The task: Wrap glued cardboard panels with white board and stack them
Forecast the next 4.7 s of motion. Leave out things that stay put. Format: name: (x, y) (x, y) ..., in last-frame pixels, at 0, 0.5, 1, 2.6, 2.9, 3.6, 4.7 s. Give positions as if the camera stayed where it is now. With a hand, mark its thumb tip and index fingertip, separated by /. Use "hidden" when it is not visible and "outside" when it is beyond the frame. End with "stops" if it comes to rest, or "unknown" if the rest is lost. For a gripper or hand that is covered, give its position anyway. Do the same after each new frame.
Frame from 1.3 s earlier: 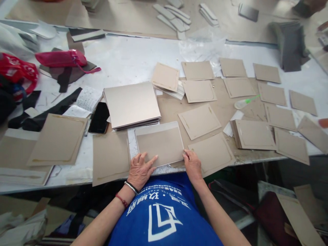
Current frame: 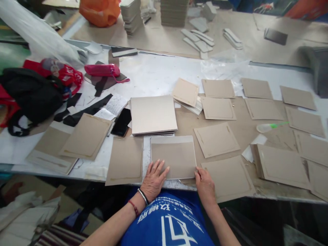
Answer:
white board sheet: (153, 114) (153, 114) (153, 114) (152, 115) (153, 114) (171, 159) (171, 158)
left hand: (164, 177)/(170, 169) (165, 178)/(171, 170) (164, 177)/(171, 169) (135, 131)/(136, 130) (135, 132)/(138, 132) (148, 180)/(147, 179) (103, 187)/(104, 189)
right hand: (197, 172)/(194, 169) (196, 170)/(195, 168) (171, 161)/(171, 149) unknown

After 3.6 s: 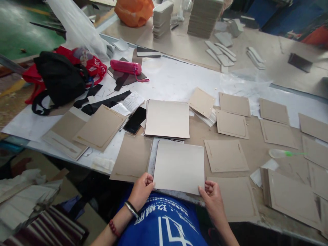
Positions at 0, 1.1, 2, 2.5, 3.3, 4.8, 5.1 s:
white board sheet: (179, 167) (180, 148) stops
brown cardboard panel: (132, 158) (131, 159) (123, 149) (180, 158) (176, 174) (176, 171) (176, 171)
left hand: (154, 183)/(153, 181) (111, 181)/(110, 183) (115, 183)/(115, 187) (144, 170)/(140, 160) (154, 178)/(155, 179) (156, 175)/(153, 181) (157, 174)/(154, 181)
right hand: (199, 185)/(205, 182) (154, 168)/(154, 167) (145, 186)/(142, 181) (210, 178)/(210, 179) (203, 184)/(202, 188) (199, 178)/(201, 182) (199, 178)/(201, 182)

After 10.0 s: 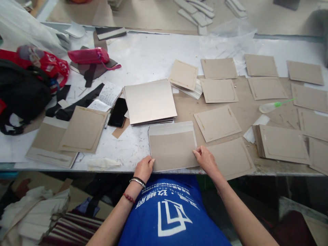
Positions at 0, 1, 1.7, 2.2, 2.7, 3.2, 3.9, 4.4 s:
left hand: (153, 160)/(152, 165) (155, 162)/(168, 157) (158, 162)/(168, 156) (149, 156)/(149, 149) unknown
right hand: (195, 151)/(198, 154) (195, 151)/(197, 154) (170, 151)/(172, 140) (187, 152)/(190, 143) (191, 154)/(194, 147) (194, 152)/(198, 145) (174, 158)/(172, 149) (164, 174)/(157, 171)

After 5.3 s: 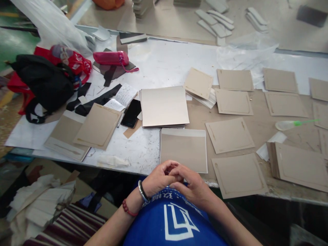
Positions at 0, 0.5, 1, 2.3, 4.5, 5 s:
white board sheet: (165, 106) (165, 106) (165, 106) (169, 115) (183, 154) (183, 134)
brown cardboard panel: (198, 83) (198, 83) (198, 83) (198, 83) hidden (191, 153)
left hand: (183, 178)/(182, 167) (178, 170)/(177, 163) (141, 138)/(145, 134) (149, 137)/(145, 133) (157, 166)/(161, 157) (163, 162)/(167, 151)
right hand: (173, 184)/(170, 179) (171, 175)/(168, 170) (191, 124)/(190, 121) (198, 130)/(200, 127) unknown

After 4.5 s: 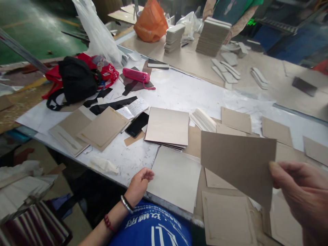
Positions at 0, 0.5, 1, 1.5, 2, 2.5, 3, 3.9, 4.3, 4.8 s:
white board sheet: (175, 177) (180, 156) stops
brown cardboard panel: hidden (183, 179) (173, 179) stops
left hand: (147, 183)/(154, 175) (155, 180)/(161, 170) (150, 174)/(151, 177) stops

